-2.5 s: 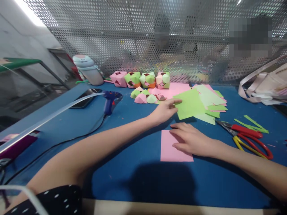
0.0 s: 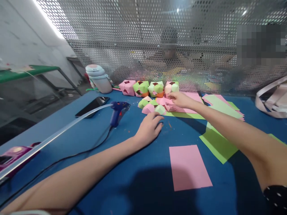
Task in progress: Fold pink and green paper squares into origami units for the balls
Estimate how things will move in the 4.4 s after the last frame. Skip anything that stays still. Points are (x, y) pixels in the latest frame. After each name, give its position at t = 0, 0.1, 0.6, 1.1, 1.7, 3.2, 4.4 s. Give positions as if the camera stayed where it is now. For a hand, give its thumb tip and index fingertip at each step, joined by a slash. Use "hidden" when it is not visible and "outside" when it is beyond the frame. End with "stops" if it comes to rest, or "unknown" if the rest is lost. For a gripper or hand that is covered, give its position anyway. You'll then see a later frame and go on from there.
left hand: (162, 124)/(165, 120) (160, 122)/(164, 118) (162, 123)/(164, 118) (160, 122)/(163, 111) (160, 120)/(161, 111) (161, 121)/(164, 114) (181, 155)/(183, 150)

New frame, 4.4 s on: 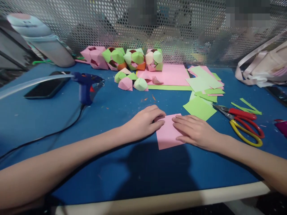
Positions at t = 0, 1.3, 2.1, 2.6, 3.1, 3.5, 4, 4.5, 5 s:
pink paper square: (171, 131) (170, 107) (164, 116) (161, 116) stops
left hand: (164, 122)/(167, 118) (159, 106)/(158, 97) (153, 105)/(155, 106) (151, 103)/(155, 104) (149, 103)/(154, 104) (148, 103)/(153, 104) (148, 102)/(153, 103) (150, 104)/(153, 105) (150, 105)/(154, 105)
right hand: (178, 139)/(172, 127) (174, 99)/(177, 90) (174, 113)/(164, 113) (170, 117)/(160, 115) (170, 117)/(159, 115) (170, 118)/(158, 117) (170, 117)/(159, 117) (169, 121)/(160, 119) (168, 123)/(162, 121)

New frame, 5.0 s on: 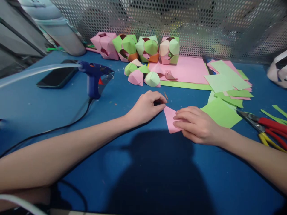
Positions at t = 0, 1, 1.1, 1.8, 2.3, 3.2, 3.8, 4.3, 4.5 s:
pink paper square: (173, 120) (173, 120) (173, 120) (173, 116) (178, 119) (173, 120) (173, 118) (180, 119) (182, 118)
left hand: (163, 105)/(166, 105) (163, 105)/(166, 106) (163, 105)/(166, 106) (175, 135)/(173, 138) (181, 144)/(174, 145) (186, 155)/(179, 142) (185, 155)/(178, 143) (187, 148)/(178, 139) (187, 142)/(183, 132)
right hand: (183, 128)/(175, 126) (183, 128)/(176, 127) (183, 128)/(176, 127) (181, 134)/(178, 129) (197, 138)/(188, 131) (170, 112)/(161, 107) (173, 112)/(167, 109) (214, 130)/(204, 127) (204, 127)/(196, 120)

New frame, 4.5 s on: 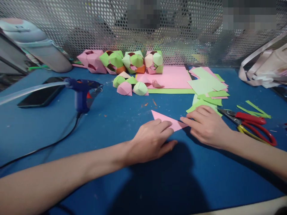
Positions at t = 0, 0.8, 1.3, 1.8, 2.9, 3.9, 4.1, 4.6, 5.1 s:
pink paper square: (170, 122) (168, 125) (169, 116) (172, 122) (177, 115) (169, 125) (169, 126) (168, 126) (167, 127)
left hand: (175, 142)/(172, 134) (161, 122)/(160, 111) (168, 120)/(172, 117) (172, 114)/(173, 116) (167, 109)/(164, 109) (158, 115)/(160, 116) stops
right hand: (190, 127)/(182, 122) (180, 132)/(175, 122) (185, 117)/(178, 115) (184, 116)/(179, 116) (183, 113)/(181, 100) (178, 127)/(170, 126) (178, 129)/(171, 128) (176, 132)/(171, 130) (178, 134)/(171, 133)

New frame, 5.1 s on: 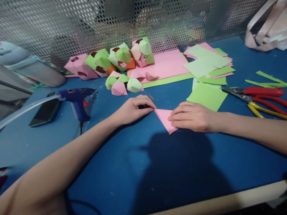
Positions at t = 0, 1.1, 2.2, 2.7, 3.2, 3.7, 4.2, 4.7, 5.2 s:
pink paper square: (167, 119) (172, 113) (176, 113) (174, 113) (173, 114) (175, 112) (165, 109) (174, 113) (174, 114)
left hand: (154, 109)/(157, 110) (153, 108)/(158, 109) (167, 124)/(173, 123) (170, 126)/(177, 126) (171, 127)/(177, 126) (179, 134)/(177, 128) (181, 140)/(178, 127) (181, 143)/(179, 124) (180, 143)/(170, 121)
right hand: (180, 125)/(172, 125) (183, 108)/(177, 111) (182, 108)/(178, 112) (181, 109)/(179, 113) (181, 109)/(178, 113) (190, 104)/(190, 105) (180, 119)/(168, 112) (189, 116)/(179, 111) (190, 116)/(178, 107)

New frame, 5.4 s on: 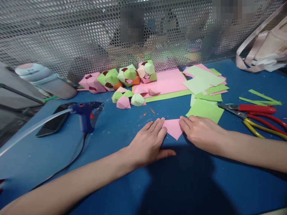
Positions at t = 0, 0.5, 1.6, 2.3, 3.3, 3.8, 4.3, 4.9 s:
pink paper square: (174, 128) (174, 128) (170, 116) (171, 119) (173, 129) (173, 129) (168, 125) (168, 126)
left hand: (175, 155)/(165, 132) (171, 144)/(168, 125) (163, 122)/(165, 115) (163, 118)/(162, 113) (160, 123)/(170, 119) (158, 124)/(164, 115) (164, 123)/(165, 117) (167, 124)/(167, 117)
right hand: (191, 129)/(180, 121) (189, 127)/(178, 119) (183, 104)/(179, 99) (179, 119)/(176, 100) (181, 122)/(171, 119) (189, 120)/(186, 122) (181, 114)/(175, 108) (179, 116)/(177, 106)

